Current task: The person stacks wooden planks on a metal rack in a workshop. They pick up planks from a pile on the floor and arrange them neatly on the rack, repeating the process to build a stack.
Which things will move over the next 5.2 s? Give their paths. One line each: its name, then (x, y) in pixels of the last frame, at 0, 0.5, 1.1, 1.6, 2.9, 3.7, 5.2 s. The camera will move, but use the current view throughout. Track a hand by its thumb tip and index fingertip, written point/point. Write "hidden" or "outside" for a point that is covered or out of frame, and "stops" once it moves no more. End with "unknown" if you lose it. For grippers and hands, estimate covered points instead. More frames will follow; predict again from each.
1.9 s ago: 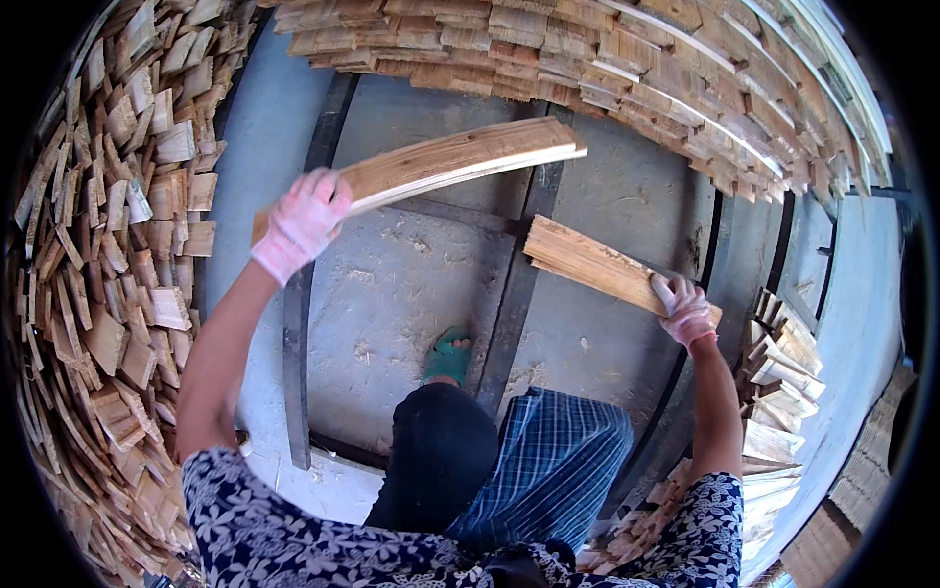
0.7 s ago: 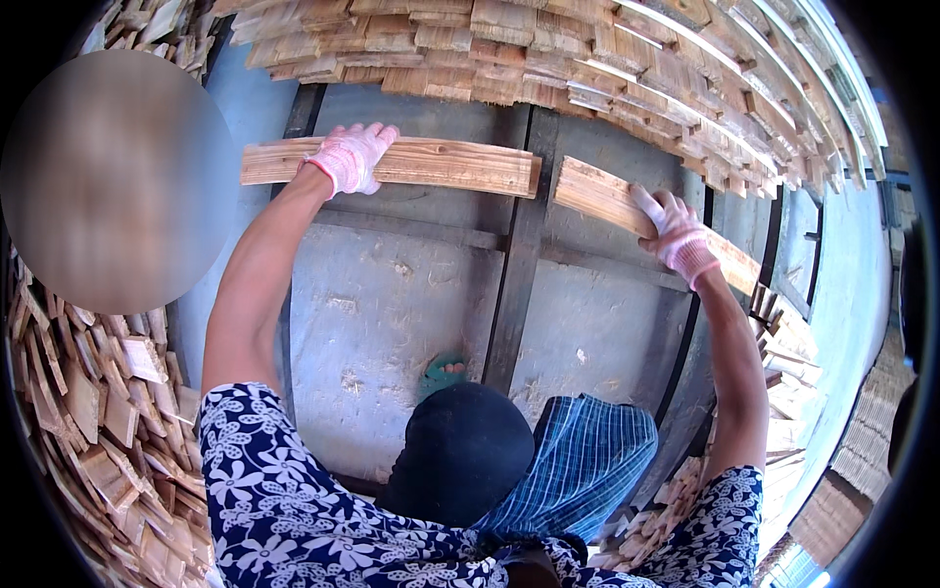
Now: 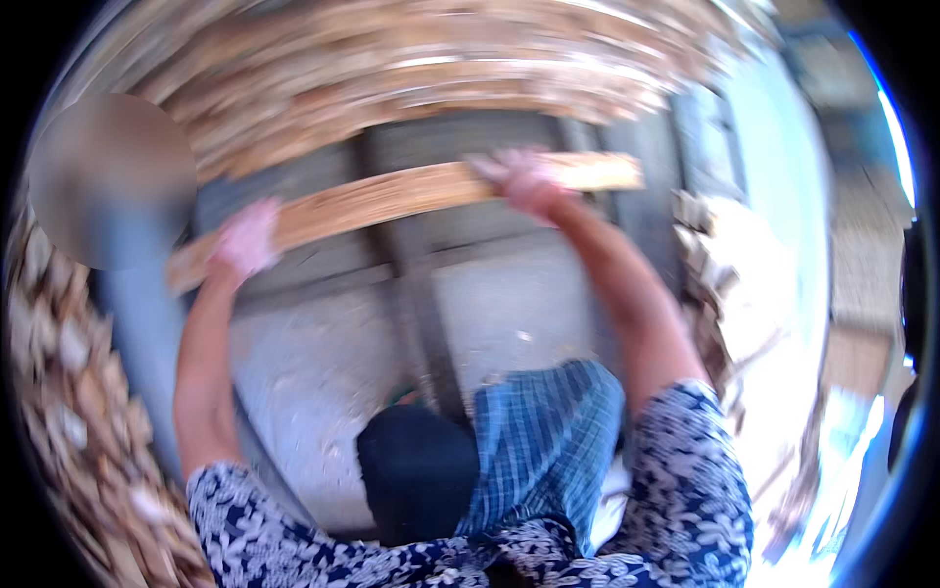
orange-brown plank bundle: (291, 223) (306, 207) (279, 214) stops
pale planks with a grey mark: hidden hidden (761, 392) (790, 402) (746, 469) (333, 356) (357, 404)
pale wooden plank: hidden hidden (776, 381) (789, 438) (765, 372) (539, 317) (527, 367)
left hand: (270, 250)/(270, 202) (279, 233)/(290, 163) (715, 411)/(710, 348) (742, 367)/(742, 347) (723, 435)/(718, 402) (381, 440)/(336, 424) (380, 402)/(358, 348)
right hand: (498, 186)/(472, 160) (722, 345)/(744, 323) (747, 371)/(758, 360) (763, 452)/(776, 438) (789, 356)/(786, 341) (563, 302)/(540, 311) (529, 329)/(541, 252)

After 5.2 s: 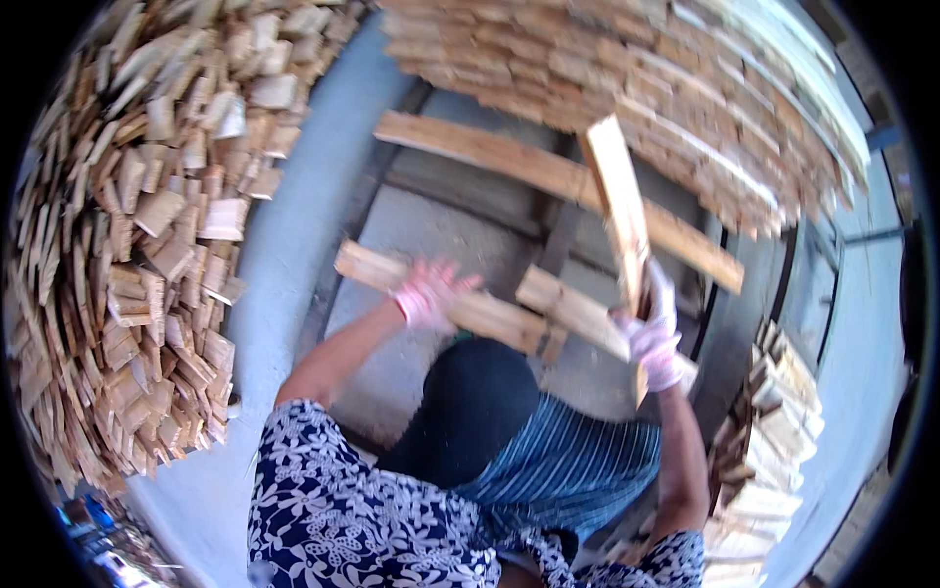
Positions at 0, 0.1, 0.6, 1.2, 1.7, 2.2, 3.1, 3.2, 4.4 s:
pale planks with a grey mark: (445, 298) (427, 291) (427, 291) (427, 291) (452, 304) (432, 294) (434, 297) (446, 300) (445, 301)
pale wooden plank: (599, 323) (599, 323) (599, 323) (599, 323) (607, 326) (614, 329) (619, 336) stops
narrow rough-edged plank: (627, 243) (600, 237) (695, 66) hidden hidden hidden hidden hidden hidden
pale knotted plank: hidden hidden hidden hidden hidden hidden (754, 475) (754, 493) (624, 334)
left hand: (453, 323)/(469, 270) (499, 329)/(506, 263) (549, 287)/(552, 211) outside (424, 299)/(433, 252) (392, 294)/(403, 256) (397, 308)/(407, 258) (406, 309)/(417, 262) (409, 310)/(422, 264)
right hand: (611, 313)/(647, 260) (587, 303)/(621, 247) (609, 134)/(687, 77) (646, 320)/(660, 292) (621, 357)/(634, 310) (619, 343)/(612, 311) (757, 457)/(753, 460) (755, 480)/(754, 478) (631, 350)/(627, 317)

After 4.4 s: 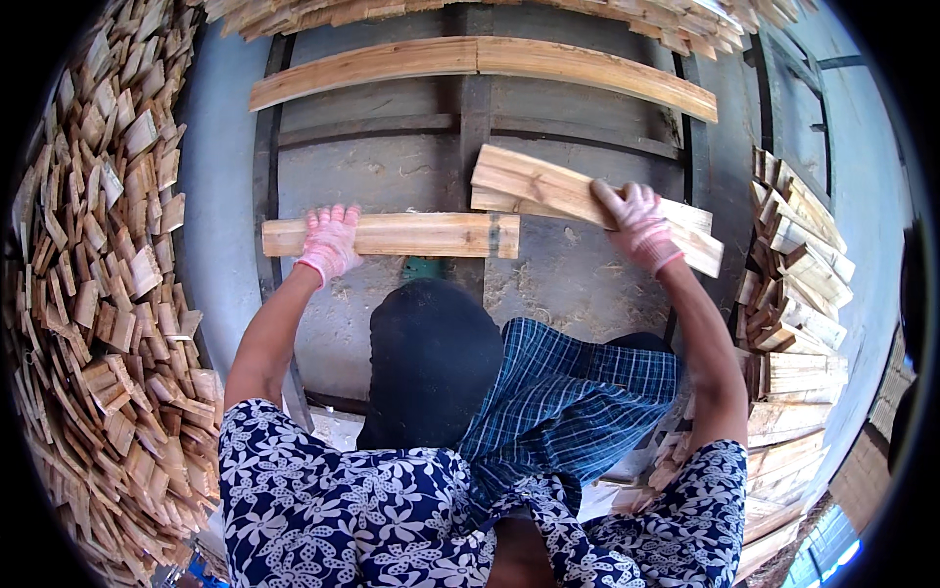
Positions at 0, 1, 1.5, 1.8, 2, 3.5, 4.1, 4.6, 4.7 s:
pale planks with a grey mark: (391, 234) (355, 208) (368, 208) (352, 211) (357, 208) (366, 224) (363, 220) (358, 209) (358, 209)
pale wooden plank: (543, 207) (593, 208) (603, 204) (594, 205) (601, 208) (630, 228) (628, 229) (627, 216) (627, 216)
pale knotted plank: (599, 203) (610, 208) (613, 206) (612, 207) (616, 210) (631, 233) (628, 233) (628, 216) (628, 216)
left hand: (358, 259)/(353, 206) (320, 236)/(315, 190) (327, 240)/(321, 188) (313, 239)/(308, 190) (319, 235)/(317, 186) (328, 259)/(318, 202) (325, 252)/(318, 199) (605, 224)/(634, 192) (659, 279)/(690, 250)
right hand: (615, 219)/(596, 183) (641, 229)/(606, 199) (641, 226)/(607, 195) (641, 226)/(609, 195) (644, 229)/(612, 197) (650, 230)/(613, 212) (645, 227)/(612, 209) (766, 326)/(775, 294) (791, 370)/(804, 344)

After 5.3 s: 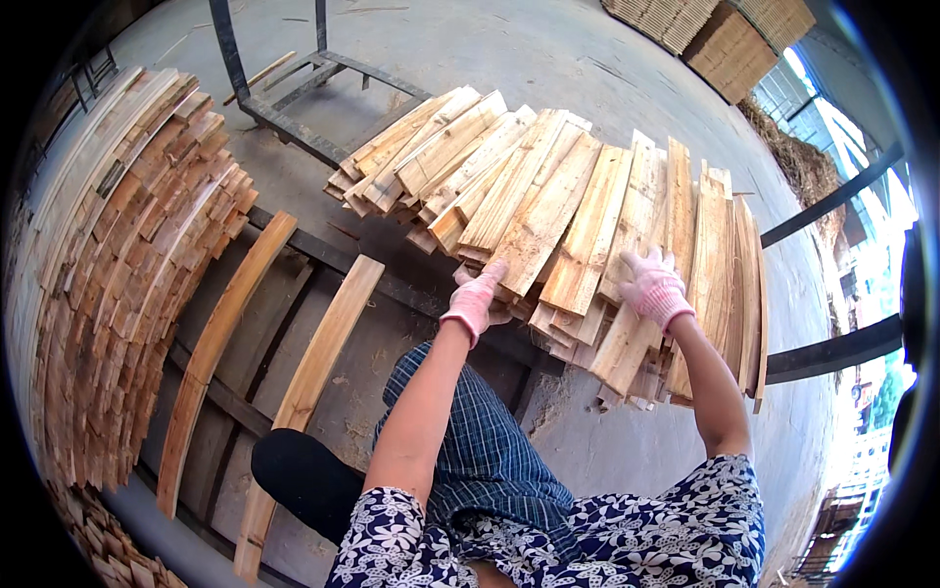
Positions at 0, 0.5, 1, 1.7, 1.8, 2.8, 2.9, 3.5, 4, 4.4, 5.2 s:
bunch of thin planks: (546, 213) (552, 217) (614, 239) (468, 160) (428, 148) hidden hidden hidden hidden hidden hidden
light wooden plank bundle: hidden hidden hidden hidden hidden hidden hidden (372, 224) (536, 156) (522, 184) (521, 181)
grey-streaked plank bundle: hidden hidden hidden hidden hidden hidden hidden hidden (644, 214) (644, 214) (615, 220)
left hand: (506, 261)/(470, 262) (518, 252)/(499, 243) (595, 329)/(570, 278) (442, 342)/(447, 278) (417, 347)/(419, 270) (134, 326)/(130, 285) (200, 329)/(204, 284) (407, 379)/(370, 309) (519, 247)/(502, 198) (494, 233)/(451, 216) (515, 228)/(478, 233)
right hand: (627, 288)/(626, 257) (630, 357)/(641, 320) (640, 387)/(646, 348) (555, 320)/(544, 293) (549, 307)/(538, 283) (503, 220)/(519, 167) (519, 214)/(528, 155) (450, 286)/(460, 250) (603, 256)/(634, 238) (603, 266)/(629, 246) (532, 316)/(585, 292)

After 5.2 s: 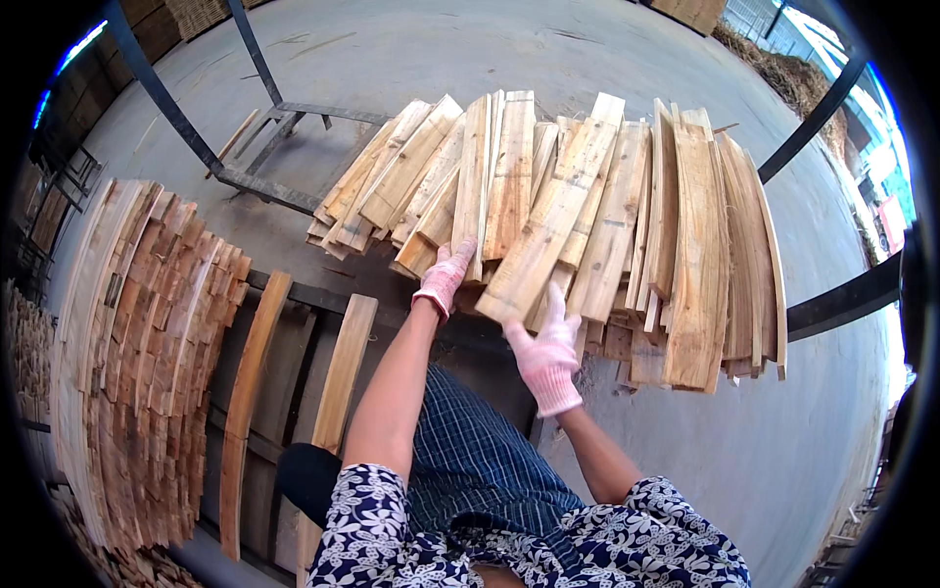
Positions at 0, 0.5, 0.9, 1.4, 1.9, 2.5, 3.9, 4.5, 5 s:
light wooden plank bundle: (473, 188) (474, 213) (485, 272) (458, 330) (396, 334) (291, 515) (272, 557) (286, 574) (286, 574)
grey-streaked plank bundle: (555, 213) (544, 255) (557, 301) (520, 356) (459, 362) (281, 516) (271, 511) (287, 498) (299, 451)
left hand: (475, 239)/(448, 250) (477, 275)/(464, 275) (495, 294)/(491, 284) (473, 361)/(440, 317) (405, 385)/(373, 329) (307, 535)/(282, 536) (293, 563)/(268, 575) (303, 513)/(276, 511) (297, 489)/(268, 490)
right hand: (506, 325)/(559, 286) (527, 321)/(581, 301) (577, 333)/(575, 331) (548, 353)/(519, 349) (498, 367)/(472, 358) (294, 474)/(297, 484) (297, 498)/(259, 460) (305, 478)/(269, 437) (324, 451)/(300, 424)

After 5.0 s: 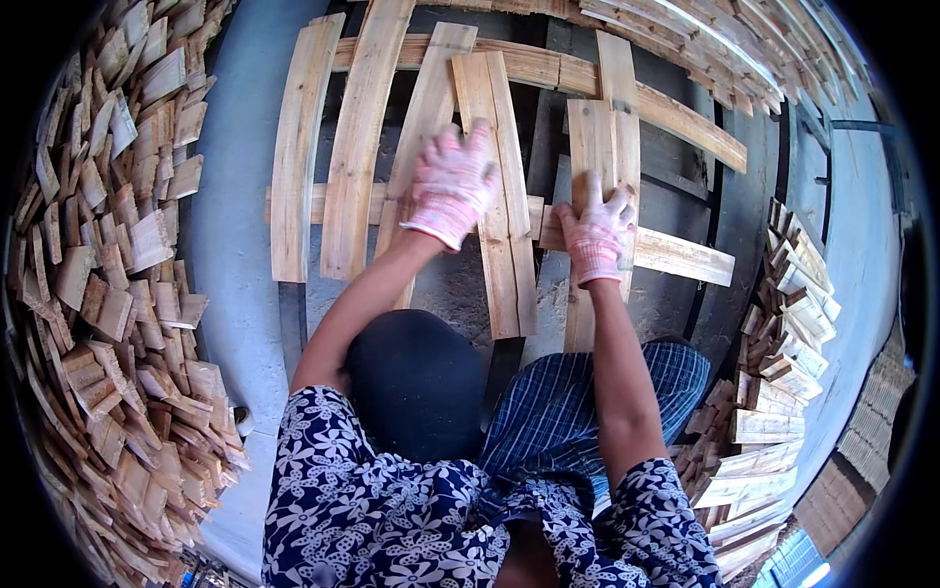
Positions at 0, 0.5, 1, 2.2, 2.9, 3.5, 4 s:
grey-streaked plank bundle: (596, 206) (622, 172) (530, 150) (452, 140) (457, 126) (456, 130) (469, 138)
pair of pale planks: (498, 191) (489, 161) (351, 150) (271, 130) (371, 133) (324, 111) hidden
left hand: (497, 173)/(477, 121) (522, 186)/(496, 119) (372, 158)/(349, 99) (258, 129)/(281, 118) (399, 201)/(363, 192) (364, 268)/(358, 253) unknown
right hand: (559, 211)/(593, 176) (601, 158)/(633, 120) (497, 144)/(556, 96) (430, 155)/(469, 106) (430, 155)/(466, 106) (426, 155)/(464, 107) (435, 154)/(474, 108)

